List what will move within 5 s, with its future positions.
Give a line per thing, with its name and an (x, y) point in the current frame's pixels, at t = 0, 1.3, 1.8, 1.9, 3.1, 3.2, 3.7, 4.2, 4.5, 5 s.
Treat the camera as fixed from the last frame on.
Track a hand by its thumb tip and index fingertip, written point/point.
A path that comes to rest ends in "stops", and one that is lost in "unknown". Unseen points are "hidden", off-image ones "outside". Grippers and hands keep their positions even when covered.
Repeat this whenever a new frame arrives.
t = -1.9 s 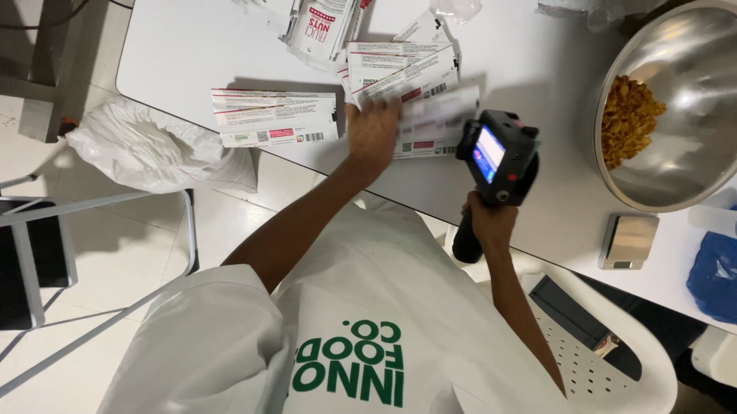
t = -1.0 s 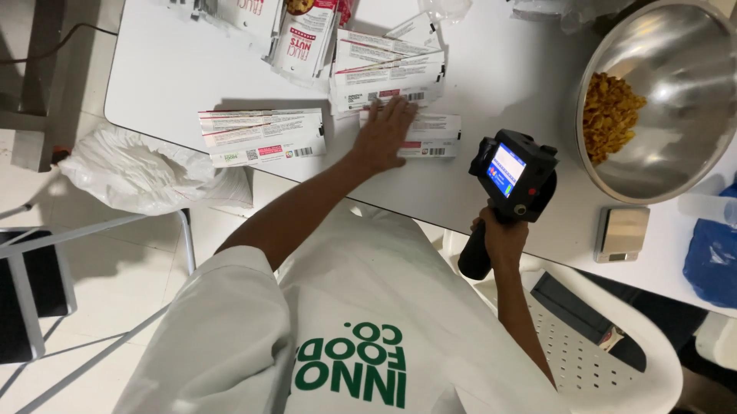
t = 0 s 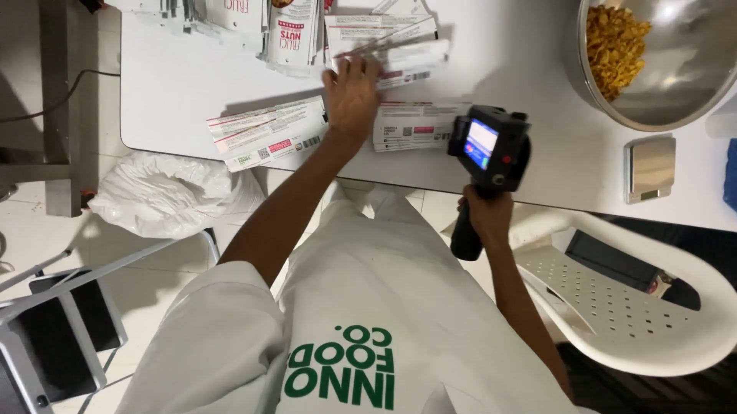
black handheld inkjet printer: (491, 155) (516, 144) (494, 142) (506, 143) (487, 142) (464, 143) (478, 146) (517, 141) (521, 142) (475, 142)
white printed snack pouch: hidden (420, 96) (392, 76) (392, 76) hidden hidden hidden hidden hidden hidden
white printed snack pouch: hidden hidden hidden hidden (410, 80) (391, 75) hidden hidden hidden hidden
white printed snack pouch: hidden hidden hidden hidden (414, 131) (414, 131) (401, 73) hidden hidden hidden
left hand: (379, 92)/(377, 66) (382, 119)/(382, 116) (392, 135)/(394, 132) (390, 130)/(391, 125) (378, 104)/(377, 87) (396, 131)/(395, 103) (387, 115)/(375, 85) (391, 128)/(394, 117) (392, 137)/(395, 116) (397, 120)/(391, 95)
right hand: (466, 193)/(469, 191) (482, 180)/(485, 180) (472, 181)/(472, 187) (475, 180)/(477, 185) (463, 182)/(463, 189) (450, 184)/(449, 192) (461, 184)/(461, 188) (486, 179)/(490, 177) (491, 181)/(492, 177) (456, 183)/(458, 188)

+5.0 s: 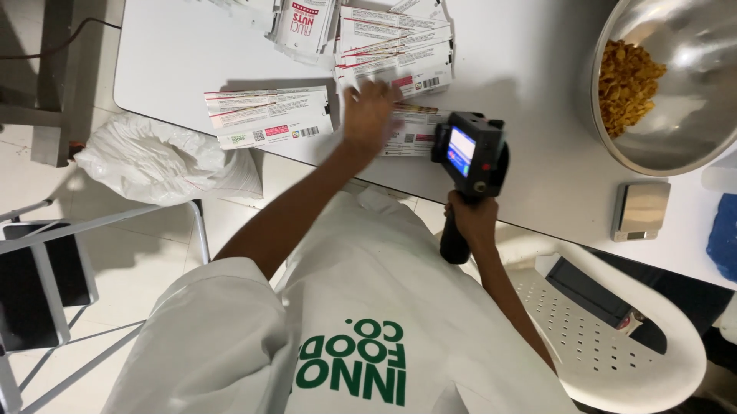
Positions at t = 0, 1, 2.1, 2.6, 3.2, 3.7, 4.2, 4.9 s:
black handheld inkjet printer: (472, 159) (508, 160) (462, 156) (467, 155) (453, 157) (460, 158) (516, 162) (499, 160)
white printed snack pouch: hidden hidden hidden hidden hidden hidden (427, 130) (398, 63)
left hand: (397, 124)/(395, 98) (388, 143)/(390, 119) (398, 139)/(398, 118) (394, 131)/(395, 106) (390, 140)/(394, 133) (397, 142)/(398, 120) (389, 135)/(391, 135) (384, 116)/(387, 105)
right hand: (447, 196)/(448, 202) (476, 195)/(476, 198) (440, 193)/(442, 201) (446, 196)/(447, 204) (438, 197)/(439, 201) (441, 197)/(443, 204) (480, 197)/(481, 199) (468, 194)/(471, 201)

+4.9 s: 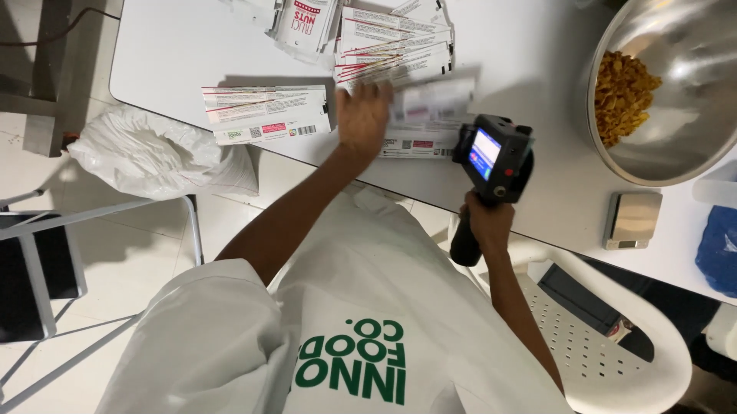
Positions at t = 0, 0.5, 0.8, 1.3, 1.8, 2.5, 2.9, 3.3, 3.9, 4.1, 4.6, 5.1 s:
black handheld inkjet printer: (495, 163) (496, 160) (457, 156) (453, 157) (457, 158) (459, 156) (508, 168) (514, 176) (503, 172) (469, 163) (485, 170) (497, 176)
white printed snack pouch: (421, 103) (398, 73) hidden hidden hidden hidden hidden hidden hidden hidden hidden hidden
white printed snack pouch: (419, 141) (424, 111) (398, 80) hidden hidden hidden hidden hidden hidden hidden hidden hidden
white printed snack pouch: hidden hidden hidden hidden hidden hidden (392, 86) (367, 1) (358, 17) stops
white printed snack pouch: hidden hidden hidden hidden hidden hidden hidden (428, 133) (428, 133) (428, 133) (429, 89) (409, 78)
white printed snack pouch: hidden hidden hidden hidden hidden hidden hidden hidden hidden hidden (422, 142) (427, 120)
left hand: (382, 115)/(385, 104) (383, 116)/(387, 111) (387, 117)/(392, 120) (386, 131)/(391, 126) (388, 139)/(396, 119) (389, 124)/(393, 130) (392, 143)/(395, 140) (368, 60)/(377, 30) (429, 163)/(439, 109) (400, 140)/(404, 126) (392, 106)/(395, 83) (393, 128)/(391, 122)
right hand: (464, 196)/(466, 203) (463, 193)/(464, 199) (438, 194)/(440, 199) (437, 195)/(437, 204) (437, 198)/(441, 204) (443, 194)/(444, 199) (471, 201)/(474, 203) (480, 213)/(485, 208) (466, 203)/(468, 207) (443, 199)/(442, 208) (458, 203)/(458, 208) (464, 206)/(462, 213)

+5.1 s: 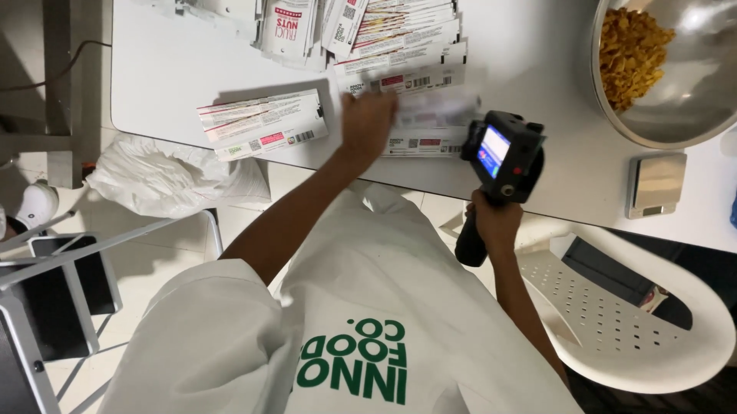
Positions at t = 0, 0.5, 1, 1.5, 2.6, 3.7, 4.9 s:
black handheld inkjet printer: (504, 161) (504, 162) (502, 161) (499, 163) (485, 157) (504, 163) (463, 162)
white printed snack pouch: (426, 112) (401, 71) hidden hidden hidden hidden hidden
white printed snack pouch: (424, 143) (427, 120) (398, 76) hidden hidden hidden hidden
white printed snack pouch: hidden (425, 146) (427, 128) (398, 82) hidden hidden hidden
left hand: (393, 125)/(390, 119) (399, 134)/(397, 126) (396, 131)/(397, 124) (395, 134)/(398, 126) (407, 147)/(408, 142) (402, 141)/(402, 136) (400, 138)/(402, 123)
right hand: (474, 196)/(472, 203) (472, 197)/(470, 204) (473, 197)/(470, 205) (473, 199)/(475, 203) (457, 196)/(458, 203) (473, 199)/(474, 203) (444, 200)/(444, 204)

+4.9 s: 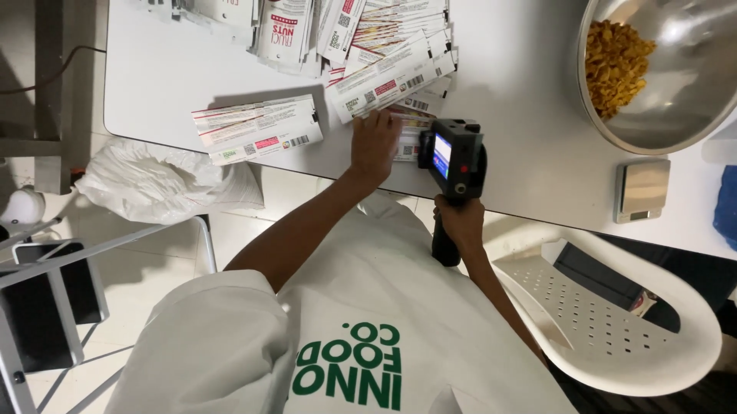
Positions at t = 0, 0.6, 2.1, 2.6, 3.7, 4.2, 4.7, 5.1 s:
black handheld inkjet printer: (455, 164) (456, 161) (479, 166) (490, 166) (502, 160) (510, 164) (504, 157) (472, 148)
white printed snack pouch: hidden hidden (414, 143) (415, 91) hidden hidden hidden hidden
white printed snack pouch: hidden hidden hidden hidden (421, 140) (393, 89) stops
left hand: (393, 141)/(395, 126) (390, 138)/(390, 124) (377, 119)/(378, 96) (369, 110)/(374, 89) (390, 141)/(393, 125) (353, 106)/(358, 75) (393, 136)/(394, 134) (393, 137)/(394, 132)
right hand: (437, 202)/(437, 206) (439, 198)/(438, 206) (451, 202)/(455, 208) (466, 199)/(467, 202) (472, 196)/(473, 202) (483, 203)/(484, 196) (470, 195)/(477, 197) (458, 186)/(460, 190)

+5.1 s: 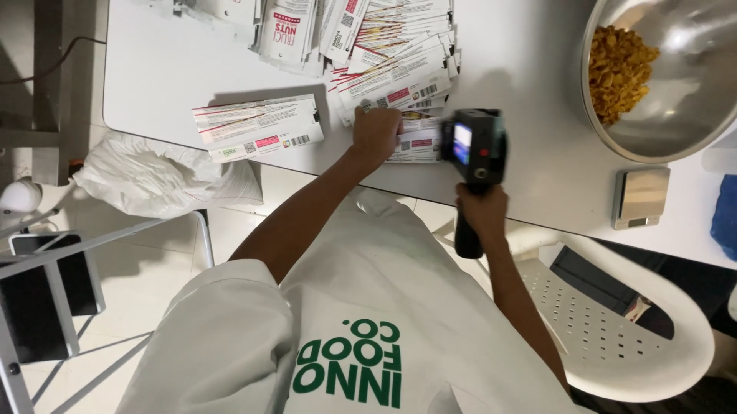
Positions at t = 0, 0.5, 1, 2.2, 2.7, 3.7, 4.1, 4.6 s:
black handheld inkjet printer: (474, 154) (511, 163) (479, 164) (506, 165) (520, 173) (462, 163) (506, 164) (504, 161)
white printed snack pouch: (417, 138) (387, 59) hidden hidden hidden hidden hidden hidden
white printed snack pouch: hidden hidden hidden hidden hidden (414, 140) (427, 110) (397, 81)
left hand: (396, 140)/(397, 135) (391, 148)/(397, 131) (393, 136)/(393, 114) (396, 149)/(395, 137) (401, 136)/(400, 132) (395, 144)/(399, 126) (388, 119)/(388, 112) (391, 139)/(394, 131)
right hand: (460, 191)/(462, 195) (476, 199)/(476, 202) (449, 201)/(457, 203) (477, 200)/(476, 203) (485, 206)/(487, 205) (441, 200)/(442, 203) (474, 199)/(476, 203) (473, 196)/(473, 200)

